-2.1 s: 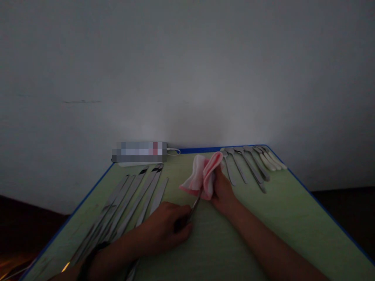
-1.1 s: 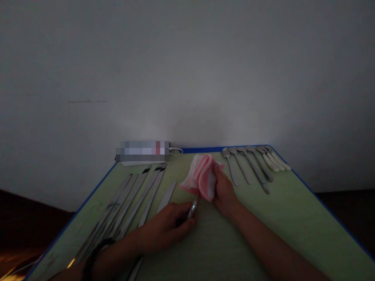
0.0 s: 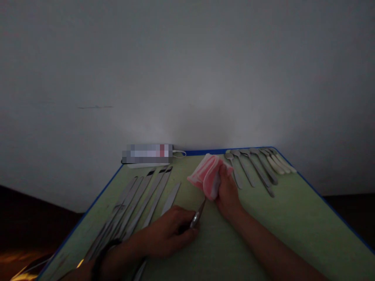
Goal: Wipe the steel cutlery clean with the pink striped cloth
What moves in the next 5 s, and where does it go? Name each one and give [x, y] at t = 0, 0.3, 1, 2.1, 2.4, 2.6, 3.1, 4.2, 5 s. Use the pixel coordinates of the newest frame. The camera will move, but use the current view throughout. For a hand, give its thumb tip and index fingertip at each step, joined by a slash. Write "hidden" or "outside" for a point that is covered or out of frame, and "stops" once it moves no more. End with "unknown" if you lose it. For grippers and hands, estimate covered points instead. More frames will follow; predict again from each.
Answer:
pink and white striped cloth: [209, 176] [204, 180] [207, 176] [203, 180] [202, 180] [205, 177] [202, 180] [206, 178] [202, 182]
steel spoon: [203, 203] [202, 197] [202, 197] [203, 190] [202, 191] [201, 193] [204, 187] [202, 195] [204, 191]
left hand: [199, 232]/[190, 241] [199, 218]/[192, 234] [196, 218]/[183, 236] [196, 207]/[190, 229] [197, 210]/[188, 230] [196, 214]/[184, 235] [197, 207]/[194, 223] [195, 210]/[184, 238] [199, 215]/[189, 237]
right hand: [222, 167]/[212, 168] [212, 171]/[205, 175] [219, 165]/[210, 168] [213, 169]/[206, 171] [212, 168]/[204, 173] [222, 165]/[209, 167] [210, 169]/[204, 175] [220, 165]/[207, 167] [211, 168]/[205, 176]

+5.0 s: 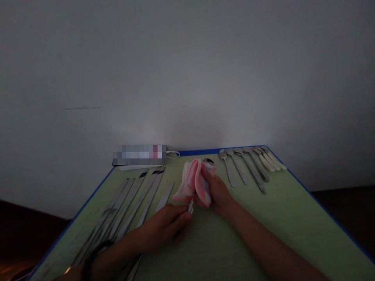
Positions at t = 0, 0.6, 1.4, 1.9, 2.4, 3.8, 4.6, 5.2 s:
pink and white striped cloth: [195, 182] [195, 183] [194, 184] [195, 182] [195, 182] [245, 207] [218, 229] [237, 212]
steel spoon: [197, 191] [197, 193] [197, 194] [197, 189] [197, 188] [213, 194] [203, 205] [204, 193]
left hand: [192, 215]/[182, 237] [190, 219]/[177, 242] [193, 221]/[182, 241] [192, 211]/[186, 230] [191, 209]/[187, 226] [188, 201]/[194, 201] [189, 207]/[192, 213] [180, 193]/[185, 190]
right hand: [203, 168]/[198, 176] [207, 167]/[199, 172] [201, 171]/[196, 176] [203, 169]/[198, 176] [203, 170]/[197, 177] [226, 198]/[237, 200] [205, 213]/[207, 216] [222, 196]/[232, 202]

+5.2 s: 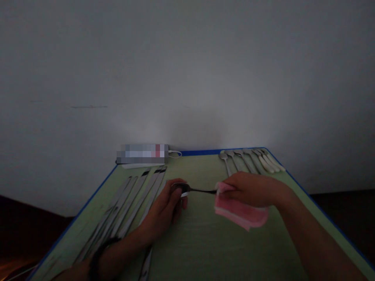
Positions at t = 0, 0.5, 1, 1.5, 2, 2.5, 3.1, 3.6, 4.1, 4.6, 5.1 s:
pink and white striped cloth: [239, 210] [216, 220] [208, 198] [197, 179] [206, 173] [207, 190] [200, 187] [196, 188] [200, 187] [199, 191] [200, 190]
steel spoon: [207, 191] [205, 198] [206, 180] [200, 187] [199, 193] [196, 194] [191, 192] [188, 189] [191, 191] [190, 188] [190, 188]
left hand: [184, 191]/[188, 189] [190, 197]/[197, 194] [183, 192]/[191, 184] [196, 210]/[193, 223] [195, 215]/[189, 229] [192, 201]/[194, 208] [189, 197]/[190, 207] [187, 197]/[192, 202] [190, 197]/[194, 202] [188, 195]/[190, 203] [188, 195]/[193, 197]
right hand: [224, 195]/[233, 201] [204, 201]/[208, 207] [203, 180]/[205, 188] [206, 165]/[201, 172] [212, 161]/[209, 164] [205, 178]/[205, 178] [200, 173]/[199, 178] [202, 177]/[199, 174] [204, 172]/[201, 177] [199, 181]/[198, 179] [201, 180]/[200, 176]

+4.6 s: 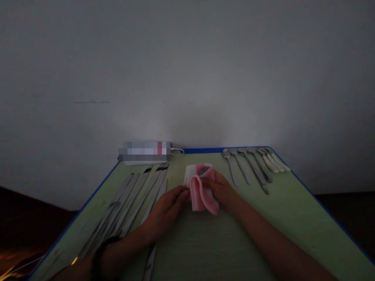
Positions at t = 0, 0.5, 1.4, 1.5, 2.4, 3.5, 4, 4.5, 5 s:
pink and white striped cloth: [200, 189] [202, 188] [202, 191] [202, 191] [202, 179] [202, 189] stops
steel spoon: [191, 187] [191, 186] [190, 188] [190, 188] [190, 187] [191, 190] [191, 193] stops
left hand: [189, 193]/[192, 201] [190, 193]/[194, 195] [192, 199]/[196, 196] [192, 199]/[196, 195] [190, 198]/[191, 199] [194, 199]/[192, 201] [194, 203]/[196, 203] [193, 202]/[192, 178] [194, 203]/[195, 184]
right hand: [201, 180]/[199, 177] [202, 178]/[201, 174] [200, 179]/[199, 177] [200, 178]/[198, 176] [213, 165]/[206, 167] [201, 175]/[199, 172] [200, 175]/[197, 172] [201, 177]/[199, 176] [200, 177]/[199, 175]

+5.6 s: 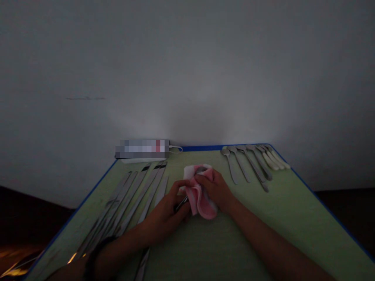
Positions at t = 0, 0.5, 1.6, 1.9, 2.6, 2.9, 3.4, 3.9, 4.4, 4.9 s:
left hand: [192, 203]/[193, 187] [193, 205]/[194, 190] [193, 206]/[195, 192] [192, 206]/[195, 192] [194, 207]/[197, 194] [193, 207]/[196, 194] [193, 206]/[195, 186] [193, 205]/[193, 180] stops

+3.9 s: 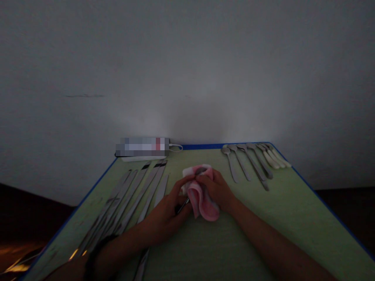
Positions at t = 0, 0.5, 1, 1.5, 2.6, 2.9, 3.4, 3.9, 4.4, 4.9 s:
pink and white striped cloth: [200, 193] [198, 188] [199, 190] [198, 185] [206, 181] [208, 180] [207, 186] [207, 187] [207, 187] [207, 194]
steel spoon: [190, 196] [189, 195] [189, 194] [186, 190] [191, 188] [191, 190] [186, 190] stops
left hand: [194, 203]/[193, 178] [191, 202]/[193, 177] [192, 202]/[193, 175] [189, 194]/[190, 174] [192, 199]/[195, 179] [192, 200]/[198, 187] [191, 197]/[195, 183] stops
right hand: [198, 178]/[195, 177] [199, 171]/[193, 178] [200, 175]/[193, 177] [204, 167]/[197, 168] unknown

